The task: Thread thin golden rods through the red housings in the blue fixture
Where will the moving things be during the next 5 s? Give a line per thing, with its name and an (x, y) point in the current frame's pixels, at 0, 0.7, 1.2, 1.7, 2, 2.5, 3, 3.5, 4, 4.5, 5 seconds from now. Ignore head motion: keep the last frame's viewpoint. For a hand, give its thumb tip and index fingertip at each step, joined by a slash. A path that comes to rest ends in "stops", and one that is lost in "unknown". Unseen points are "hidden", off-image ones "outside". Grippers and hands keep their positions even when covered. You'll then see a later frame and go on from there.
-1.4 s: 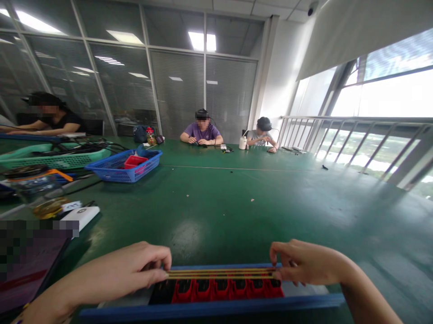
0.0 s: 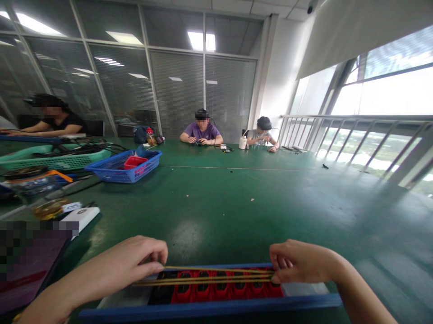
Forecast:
thin golden rod: (216, 269) (216, 238) (217, 243) (216, 244) (216, 244) (215, 244) (216, 245) (216, 245) (216, 245) (216, 246) (217, 242)
thin golden rod: (215, 279) (218, 278) (215, 278) (225, 265) (237, 242) (217, 245) (217, 247) (216, 246) (217, 246) (216, 247) (217, 243)
thin golden rod: (214, 283) (215, 282) (215, 282) (215, 282) (215, 282) (215, 282) (217, 283) (224, 275) (217, 248) (216, 247) (217, 244)
left hand: (163, 265)/(161, 268) (173, 235)/(174, 241) (175, 243)/(176, 248) (175, 244)/(175, 248) (175, 244)/(175, 247) (179, 239)/(176, 247) (183, 281)/(181, 277) (180, 271)/(179, 279) (182, 248)/(181, 254) (173, 249)/(180, 246) (171, 245)/(174, 246)
right hand: (279, 282)/(278, 271) (292, 258)/(279, 237) (288, 276)/(282, 278) (297, 249)/(288, 255) (304, 242)/(297, 247) (261, 243)/(260, 246) (258, 246)/(255, 244) (258, 246)/(253, 246) (255, 241)/(252, 238) (262, 245)/(254, 247) (265, 245)/(259, 245)

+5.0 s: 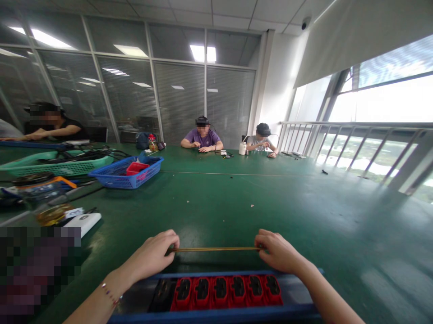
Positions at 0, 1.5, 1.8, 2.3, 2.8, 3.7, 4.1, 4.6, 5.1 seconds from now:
thin golden rod: (217, 248) (215, 278) (215, 280) (215, 281) (216, 282) (214, 264) (214, 242) (213, 248) (214, 249)
thin golden rod: (217, 249) (216, 281) (215, 284) (215, 285) (216, 285) (216, 285) (215, 285) (213, 283) (222, 267)
thin golden rod: (217, 250) (215, 283) (215, 288) stops
left hand: (172, 251)/(175, 252) (164, 281)/(161, 280) (162, 287)/(158, 285) (162, 289)/(159, 287) unknown
right hand: (265, 251)/(258, 251) (268, 284)/(273, 278) (270, 290)/(270, 276) (271, 290)/(268, 272) (272, 288)/(269, 276) (273, 286)/(262, 267) (284, 271)/(271, 250) (283, 273)/(279, 280) (286, 253)/(282, 264)

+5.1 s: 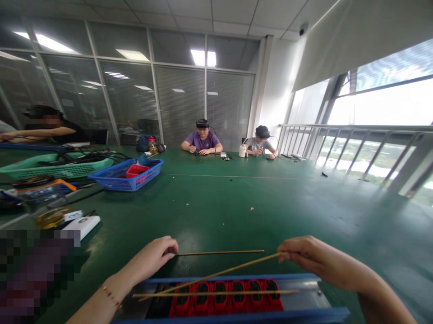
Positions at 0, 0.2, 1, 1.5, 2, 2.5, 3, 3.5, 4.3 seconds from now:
thin golden rod: (222, 272) (223, 269) (217, 252) (215, 255) (213, 256) (214, 256) (215, 256) (215, 257) (215, 250)
thin golden rod: (216, 293) (216, 293) (216, 293) (216, 293) (215, 294) (223, 277) (218, 258) (215, 259) (215, 251)
left hand: (173, 254)/(175, 257) (172, 254)/(176, 257) (177, 256)/(176, 257) (178, 250)/(177, 255) (173, 305)/(169, 305) (176, 265)/(173, 277) (182, 254)/(181, 259) (180, 258)/(184, 256) (169, 250)/(175, 252)
right hand: (285, 258)/(282, 268) (293, 252)/(291, 264) (259, 251)/(258, 256) (259, 253)/(253, 252) (259, 253)/(253, 253) (259, 250)/(253, 251) (259, 239)/(253, 241) (259, 259)/(252, 260) (264, 254)/(258, 255)

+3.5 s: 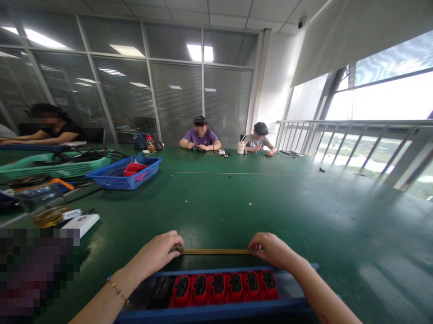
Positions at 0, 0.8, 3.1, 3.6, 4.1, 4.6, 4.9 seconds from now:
thin golden rod: (213, 250) (213, 244) (220, 278) (222, 279) (217, 276) (215, 236) (207, 246)
thin golden rod: (213, 252) (213, 245) (220, 282) (222, 282) (217, 280) (211, 282) (210, 283)
thin golden rod: (213, 254) (213, 246) (220, 284) (222, 286) (217, 284) (209, 284) (209, 284)
left hand: (179, 253)/(183, 252) (168, 246)/(173, 248) (162, 282)/(165, 278) (167, 279)/(172, 281) (172, 274)/(170, 278) (176, 237)/(175, 241) (176, 245)/(175, 250)

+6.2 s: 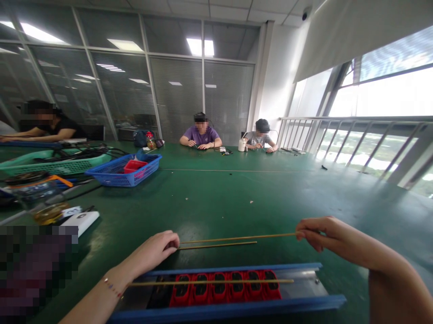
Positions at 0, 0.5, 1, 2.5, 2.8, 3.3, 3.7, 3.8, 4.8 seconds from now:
thin golden rod: (208, 246) (206, 247) (207, 247) (212, 248) (211, 247) (210, 250) (213, 232) (214, 233) (213, 277)
thin golden rod: (238, 238) (218, 243) (211, 248) (212, 249) (211, 248) (211, 251) (213, 232) (215, 234) (213, 279)
thin golden rod: (211, 283) (211, 283) (211, 283) (213, 251) (211, 250) (211, 252) (213, 233) (215, 235) (213, 282)
left hand: (175, 248)/(177, 250) (179, 244)/(178, 251) (179, 244)/(177, 250) (181, 249)/(182, 250) (169, 248)/(176, 246) (160, 249)/(168, 250) (173, 235)/(175, 236) (177, 238)/(178, 239) (162, 278)/(161, 278)
right hand: (299, 234)/(303, 247) (257, 244)/(257, 245) (250, 246)/(250, 243) (250, 255)/(251, 248) (256, 251)/(249, 251) (258, 255)/(252, 253) (263, 235)/(256, 232) (262, 238)/(256, 235) (271, 288)/(265, 272)

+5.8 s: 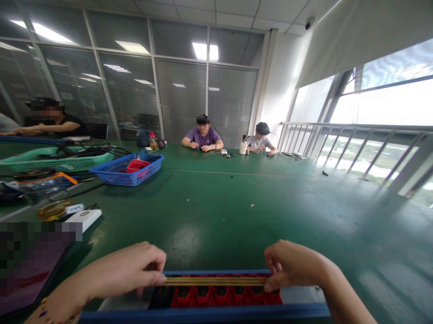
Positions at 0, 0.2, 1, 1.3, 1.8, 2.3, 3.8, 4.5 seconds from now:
thin golden rod: (215, 278) (215, 279) (216, 278) (216, 267) (221, 245) (215, 246) stops
thin golden rod: (215, 281) (215, 281) (214, 283) (212, 284) (211, 284) (210, 284) (214, 250) (213, 249)
thin golden rod: (215, 284) (214, 288) (213, 288) (211, 288) (211, 287) (210, 287) (208, 288) (228, 265)
left hand: (164, 278)/(154, 283) (163, 277)/(154, 284) (161, 276)/(155, 280) (169, 261)/(160, 268) (177, 240)/(178, 245) (174, 246)/(176, 250) (182, 245)/(181, 252) (184, 257)/(180, 264)
right hand: (272, 292)/(274, 277) (272, 293)/(273, 278) (268, 287)/(271, 275) (269, 281)/(271, 269) (269, 262)/(261, 247) (264, 293)/(263, 286) (252, 248)/(249, 247) (252, 246)/(249, 247)

